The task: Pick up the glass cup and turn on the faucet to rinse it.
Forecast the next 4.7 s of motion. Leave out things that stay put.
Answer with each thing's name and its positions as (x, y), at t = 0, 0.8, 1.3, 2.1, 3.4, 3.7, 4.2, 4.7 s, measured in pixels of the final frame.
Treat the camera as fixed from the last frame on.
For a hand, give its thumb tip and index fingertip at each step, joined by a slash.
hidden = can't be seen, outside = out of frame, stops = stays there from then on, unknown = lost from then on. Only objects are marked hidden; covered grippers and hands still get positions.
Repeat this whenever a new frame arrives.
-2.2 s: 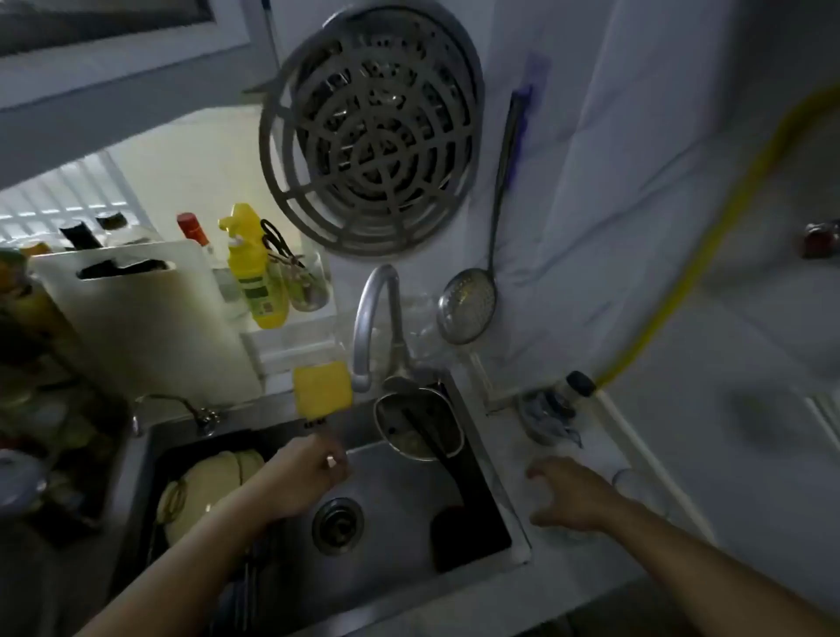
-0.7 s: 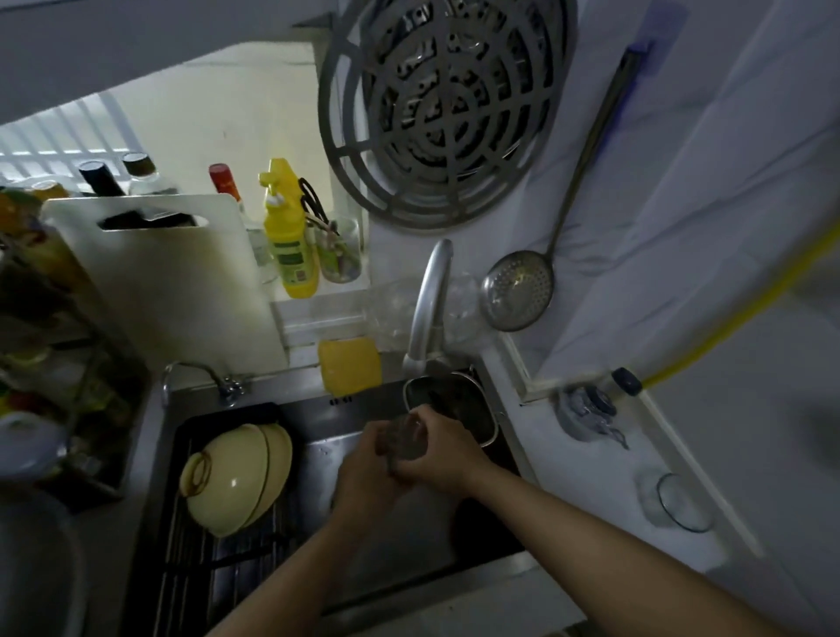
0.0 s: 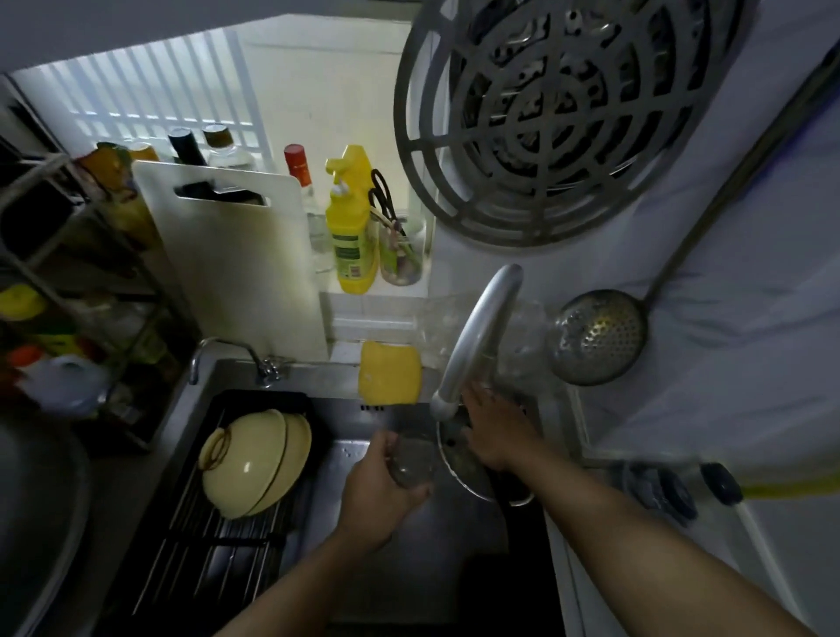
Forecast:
small clear glass cup: (412, 461) (429, 465) (431, 466) (414, 494) (429, 474) (427, 471) (424, 476) (419, 473)
left hand: (432, 489)/(406, 453) (443, 493)/(422, 452) (426, 499)/(445, 466) (441, 463)/(433, 485) (436, 439)/(442, 464) (431, 434)/(441, 466) (424, 449)/(438, 460) (427, 445)/(442, 461)
right hand: (464, 427)/(465, 383) (419, 472)/(418, 461) (419, 486)/(417, 471) (399, 521)/(401, 502) (419, 514)/(421, 493) (414, 506)/(415, 493) (415, 502)/(420, 478) (421, 480)/(417, 453)

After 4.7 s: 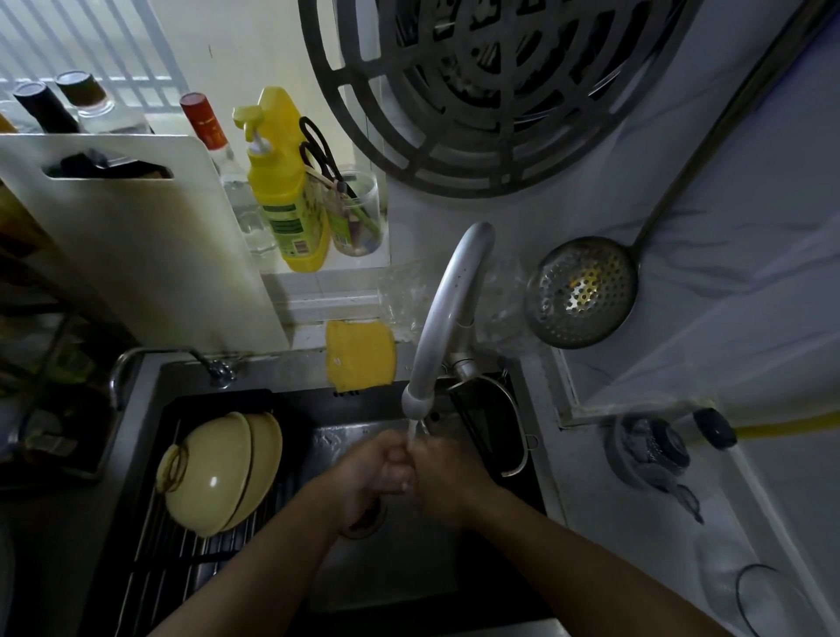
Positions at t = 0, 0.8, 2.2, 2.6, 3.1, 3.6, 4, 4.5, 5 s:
small clear glass cup: (400, 468) (406, 466) (412, 463) (414, 463) (417, 470) (412, 484) (414, 468) (396, 463) (402, 451)
left hand: (405, 437)/(424, 453) (410, 438)/(428, 454) (415, 444)/(432, 453) (425, 421)/(429, 463) (416, 449)/(429, 461) (431, 458)/(420, 472) (438, 491)/(420, 449) (422, 497)/(403, 445) (424, 490)/(411, 439)
right hand: (404, 473)/(397, 443) (406, 470)/(403, 440) (414, 465)/(410, 443) (399, 506)/(396, 483) (401, 468)/(408, 440) (401, 519)/(391, 499) (405, 503)/(406, 471) (445, 469)/(432, 450) (440, 410)/(432, 412)

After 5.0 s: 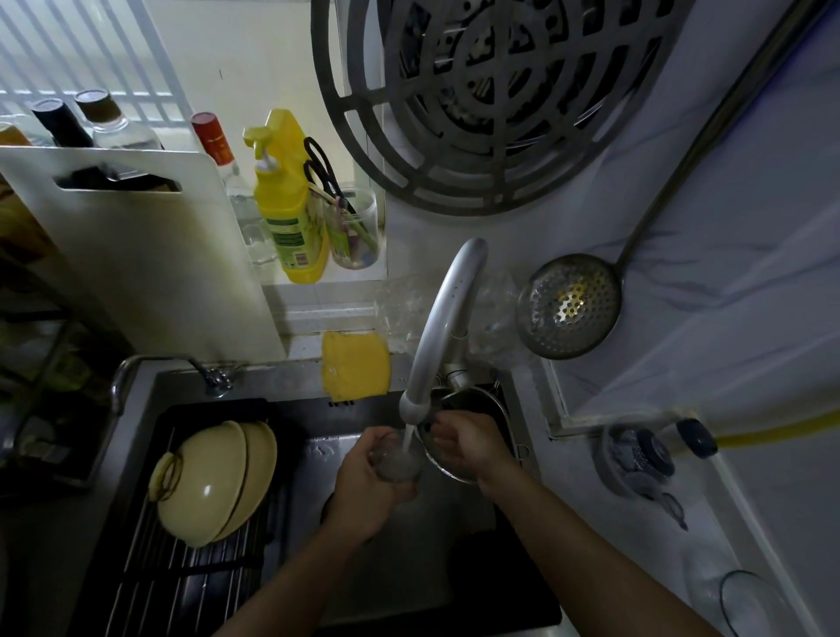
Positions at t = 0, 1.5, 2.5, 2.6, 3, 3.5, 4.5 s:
small clear glass cup: (398, 458) (408, 494) (412, 486) (410, 486) (403, 483) (407, 484) (395, 469)
left hand: (418, 496)/(406, 446) (414, 537)/(413, 485) (413, 477)/(423, 466) (413, 520)/(420, 473) (403, 519)/(405, 506) (402, 491)/(400, 453) (416, 510)/(398, 466)
right hand: (435, 419)/(427, 420) (401, 449)/(387, 484) (411, 443)/(398, 472) (407, 446)/(391, 476) (401, 440)/(386, 476) (397, 443)/(373, 467) (463, 386)/(446, 391)

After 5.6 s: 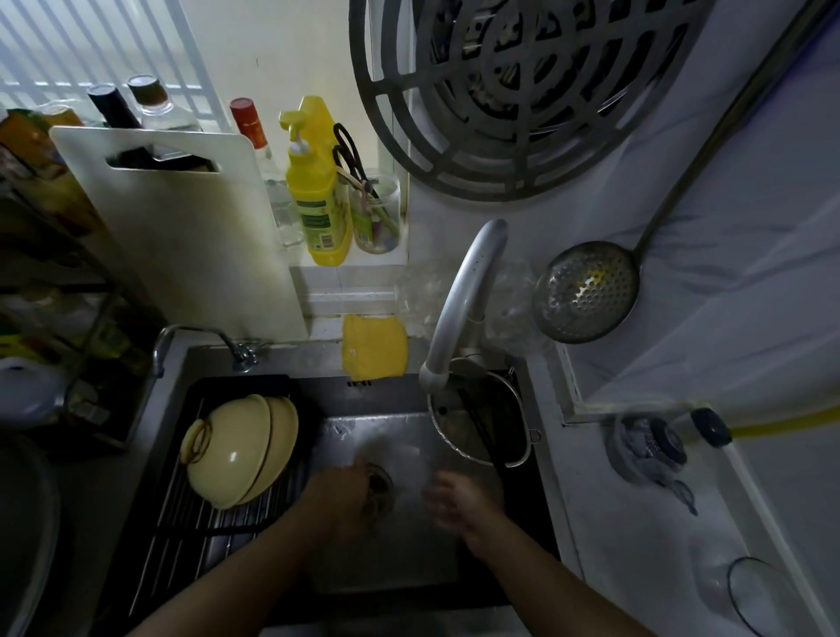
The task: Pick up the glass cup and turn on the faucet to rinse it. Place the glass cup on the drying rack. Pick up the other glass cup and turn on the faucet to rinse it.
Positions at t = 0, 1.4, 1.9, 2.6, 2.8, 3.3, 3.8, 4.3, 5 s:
small clear glass cup: (357, 496) (188, 541) (185, 534) (179, 532) stops
wider clear glass cup: (749, 587) (749, 587) (749, 587) (749, 587) (749, 587) (741, 583) (666, 552) (469, 459) (403, 427)
left hand: (373, 503)/(359, 461) (219, 543)/(192, 532) (216, 544)/(193, 511) (444, 543)/(431, 512) (492, 543)/(477, 527) (553, 541)/(543, 515) (569, 562)/(567, 506) (488, 495)/(479, 442) (425, 466)/(397, 399)
right hand: (437, 479)/(432, 483) (446, 528)/(443, 532) (443, 518)/(441, 522) (491, 509)/(485, 503) (599, 528)/(596, 502) (698, 611)/(745, 541) (647, 594)/(666, 508) (452, 503)/(461, 435) (451, 374)/(446, 378)

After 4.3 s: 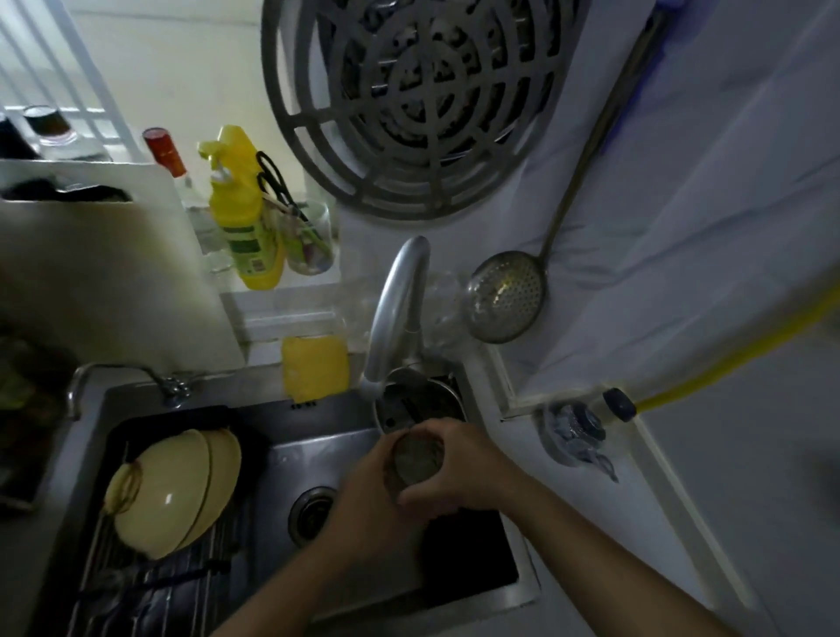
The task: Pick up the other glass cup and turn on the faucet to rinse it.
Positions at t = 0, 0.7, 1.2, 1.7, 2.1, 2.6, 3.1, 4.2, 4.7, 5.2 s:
wider clear glass cup: (416, 461) (355, 441) (356, 439) (349, 449) (354, 453) (371, 448) (365, 455) (366, 457) (370, 458) (373, 453)
left hand: (435, 491)/(423, 442) (373, 473)/(341, 412) (374, 471)/(345, 411) (357, 492)/(359, 427) (352, 434)/(366, 438) (369, 414)/(380, 428) (345, 444)/(368, 454) (347, 418)/(370, 424) (381, 501)/(371, 430) (389, 472)/(379, 425)
right hand: (400, 502)/(405, 438) (393, 382)/(389, 387) (410, 412)/(385, 399) (378, 482)/(361, 487) (352, 486)/(330, 478) (355, 466)/(348, 470) (337, 479)/(360, 492) (361, 484)/(363, 493) (383, 479)/(372, 487) (384, 468)/(376, 480)

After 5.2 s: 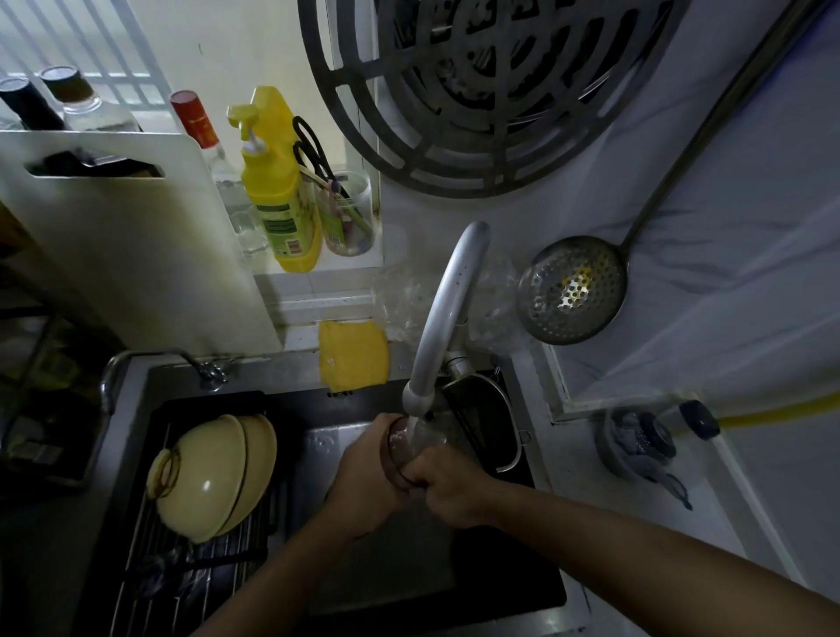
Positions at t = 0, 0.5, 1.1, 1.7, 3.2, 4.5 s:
wider clear glass cup: (411, 452) (395, 456) (407, 452) (400, 449) (397, 459) (400, 460)
left hand: (430, 485)/(421, 434) (384, 516)/(407, 451) (413, 472)/(401, 423) (420, 479)/(409, 435) (401, 516)/(417, 442) (416, 509)/(408, 441)
right hand: (424, 478)/(415, 490) (405, 470)/(394, 474) (411, 490)/(405, 502) (409, 483)/(414, 496) (417, 479)/(422, 484) (419, 493)/(422, 499)

